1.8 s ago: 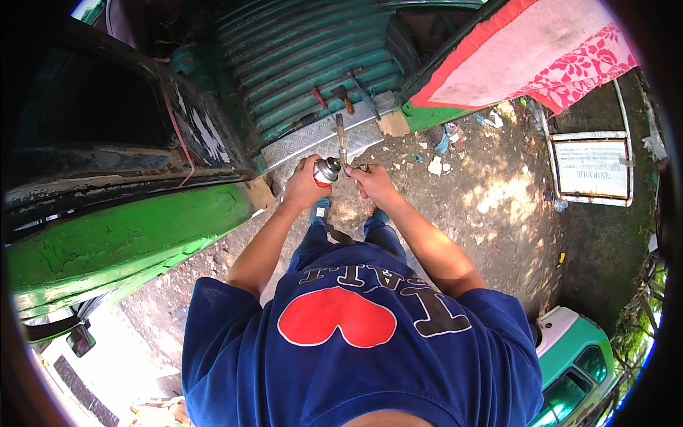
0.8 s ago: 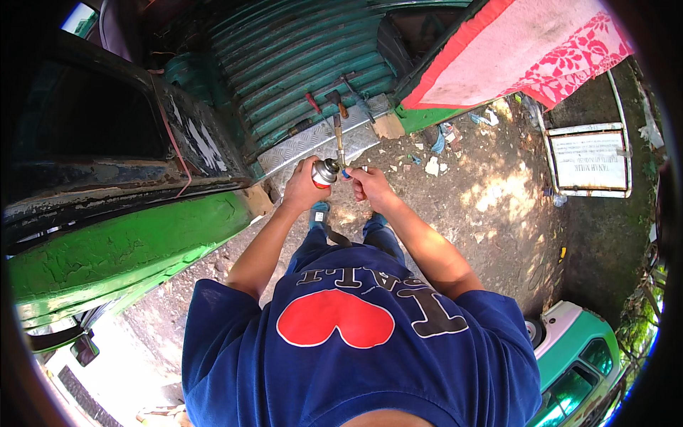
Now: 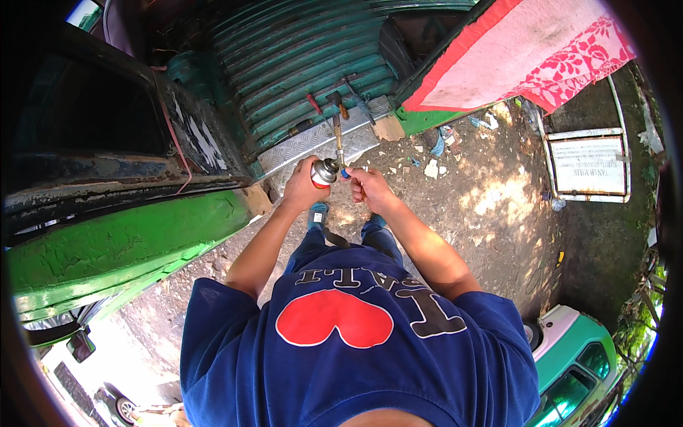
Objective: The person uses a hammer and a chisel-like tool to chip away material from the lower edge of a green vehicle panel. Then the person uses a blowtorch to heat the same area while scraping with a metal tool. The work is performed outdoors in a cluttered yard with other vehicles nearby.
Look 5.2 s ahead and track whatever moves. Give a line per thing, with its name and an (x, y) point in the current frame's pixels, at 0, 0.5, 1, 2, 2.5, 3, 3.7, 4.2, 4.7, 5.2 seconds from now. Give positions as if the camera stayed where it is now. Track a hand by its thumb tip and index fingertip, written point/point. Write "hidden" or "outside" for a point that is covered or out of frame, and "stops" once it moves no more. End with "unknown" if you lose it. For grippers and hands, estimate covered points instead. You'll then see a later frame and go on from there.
butane canister blowtorch: (324, 173) (324, 172) (324, 173) (296, 179) (298, 181) (290, 181) (393, 213) (478, 217) (502, 184) (517, 158)
screwdriver with black and amber handle: (299, 127) (299, 127) (299, 127) (299, 127) (299, 127) (324, 129) (452, 243) (513, 236) (534, 195) (544, 161)
left hand: (327, 189)/(315, 158) (328, 188)/(315, 157) (328, 189)/(316, 158) (306, 187)/(289, 168) (306, 188)/(290, 172) (300, 190)/(283, 172) (392, 229)/(396, 201) (473, 229)/(479, 204) (499, 195)/(503, 172) (517, 171)/(513, 148)
right hand: (349, 169)/(344, 180) (350, 167)/(343, 180) (351, 167)/(341, 180) (331, 138)/(333, 128) (313, 133)/(307, 120) (336, 138)/(336, 125) (438, 247)/(444, 245) (493, 232)/(496, 234) (517, 196)/(519, 198) (531, 163)/(532, 162)

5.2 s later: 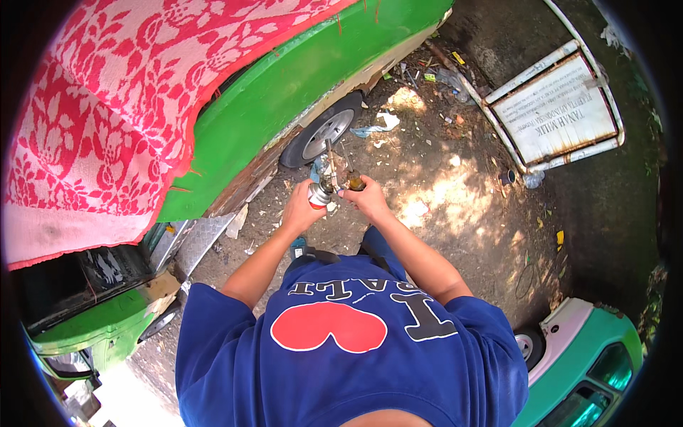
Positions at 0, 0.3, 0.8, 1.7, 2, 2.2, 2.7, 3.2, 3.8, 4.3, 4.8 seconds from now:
butane canister blowtorch: (321, 193) (344, 173) (362, 143) (358, 131) (361, 131) (358, 129) (366, 125) (378, 139) stops
screwdriver with black and amber handle: (355, 181) (391, 152) (415, 116) (419, 117) (402, 114) (403, 112) (411, 113) (401, 118) stops
left hand: (324, 211)/(311, 182) (353, 187)/(330, 163) (369, 154)/(351, 133) (368, 139)/(349, 124) (370, 139)/(351, 124) (367, 137)/(349, 122) (374, 134)/(356, 118) (385, 148)/(366, 132) stops
right hand: (340, 192)/(350, 187) (378, 165)/(387, 160) (406, 126)/(413, 125) (411, 125)/(415, 124) (395, 122)/(399, 121) (395, 120)/(399, 119) (402, 120)/(408, 119) (392, 126)/(397, 124) stops

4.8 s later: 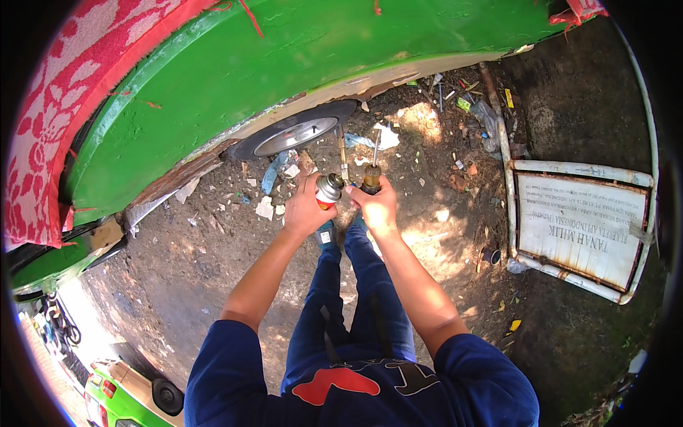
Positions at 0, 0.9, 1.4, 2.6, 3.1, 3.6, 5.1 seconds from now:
butane canister blowtorch: (329, 190) (327, 187) (311, 170) (303, 162) (316, 148) (299, 158) (314, 147)
screwdriver with black and amber handle: (371, 177) (369, 174) (389, 169) (371, 105) (389, 109) (374, 99) (397, 101)
left hand: (333, 207)/(316, 173) (331, 203)/(314, 172) (317, 187)/(302, 154) (315, 176)/(295, 147) (325, 165)/(307, 135) (311, 173)/(294, 144) (325, 164)/(311, 134)
right hand: (348, 187)/(360, 182) (345, 184)/(357, 177) (366, 178)/(380, 177) (370, 121)/(380, 101) (388, 118)/(395, 101) (378, 106)/(378, 92) (393, 106)/(393, 91)

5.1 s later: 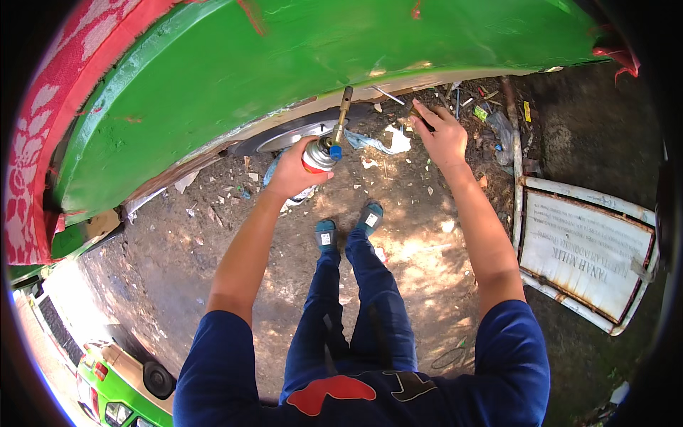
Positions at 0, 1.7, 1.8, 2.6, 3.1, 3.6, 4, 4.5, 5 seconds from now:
butane canister blowtorch: (320, 156) (284, 187) (287, 190) (286, 181) (304, 174) (276, 183) (289, 183) (318, 159) (314, 158)
screwdriver with black and amber handle: (417, 113) (394, 109) (396, 106) (386, 106) (394, 102) (385, 98) (389, 107) (427, 138) (423, 146)
left hand: (332, 177)/(318, 141) (295, 206)/(279, 170) (299, 209)/(283, 173) (300, 199)/(283, 163) (317, 193)/(303, 157) (290, 201)/(274, 168) (301, 201)/(287, 166) (330, 179)/(318, 142) (327, 178)/(314, 143)
right hand: (413, 119)/(414, 102) (396, 116)/(398, 100) (396, 113)/(398, 97) (386, 116)/(389, 99) (393, 112)/(394, 95) (385, 107)/(388, 89) (386, 114)/(392, 100) (423, 144)/(432, 132) (419, 153)/(426, 139)

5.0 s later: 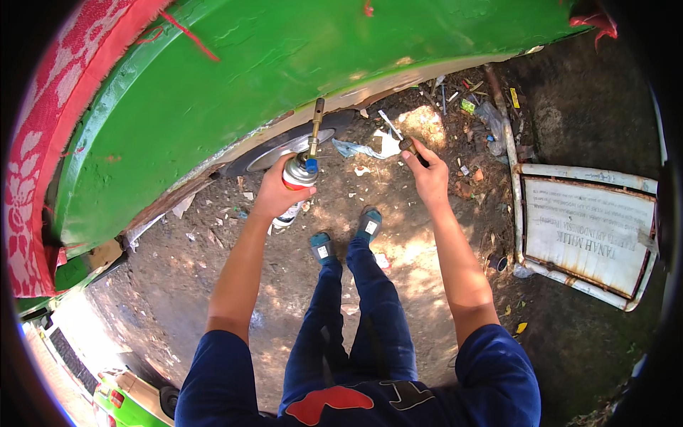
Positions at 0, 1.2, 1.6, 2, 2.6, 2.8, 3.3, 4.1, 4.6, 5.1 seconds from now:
butane canister blowtorch: (300, 172) (286, 185) (300, 177) (319, 168) (332, 176) (335, 174) (336, 171) (342, 166) stops
screwdriver with black and amber handle: (410, 147) (414, 163) (422, 167) (447, 173) (445, 142) (448, 140) (454, 163) (457, 170) stops
left hand: (316, 191)/(299, 157) (302, 202)/(285, 169) (315, 195)/(297, 161) (336, 185)/(318, 153) (350, 188)/(322, 160) (355, 188)/(327, 157) (355, 184)/(329, 157) (361, 180)/(336, 152) stops
right hand: (406, 154)/(412, 139) (409, 170)/(417, 156) (416, 173)/(424, 159) (441, 179)/(447, 165) (443, 150)/(443, 133) (446, 149)/(445, 132) (451, 171)/(452, 155) (455, 177)/(457, 162) stops

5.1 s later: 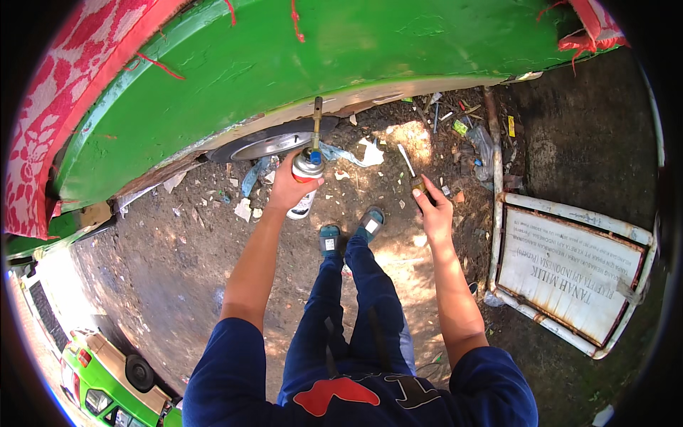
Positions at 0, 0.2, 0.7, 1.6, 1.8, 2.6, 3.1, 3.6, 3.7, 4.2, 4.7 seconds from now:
butane canister blowtorch: (308, 165) (311, 165) (309, 165) (272, 198) (269, 197) (266, 201) (263, 202) (270, 199) (272, 198) (283, 187) (279, 191)
screwdriver with black and amber handle: (419, 185) (421, 186) (417, 185) (341, 121) (337, 121) (369, 118) (361, 117) (360, 115) (359, 116) (360, 109) (367, 108)
left hand: (324, 182)/(307, 151) (325, 181)/(308, 151) (325, 181)/(308, 152) (286, 210)/(268, 184) (283, 210)/(265, 186) (281, 214)/(263, 185) (277, 213)/(257, 190) (285, 210)/(264, 184) (287, 209)/(268, 182) (298, 202)/(284, 172) (293, 206)/(277, 175)
right hand: (414, 192)/(420, 178) (416, 193)/(422, 178) (412, 193)/(420, 179) (340, 133)/(346, 115) (337, 126)/(343, 113) (367, 129)/(369, 105) (358, 126)/(359, 105) (358, 123)/(359, 104) (357, 125)/(356, 107) (361, 118)/(360, 99) (368, 116)/(365, 98)

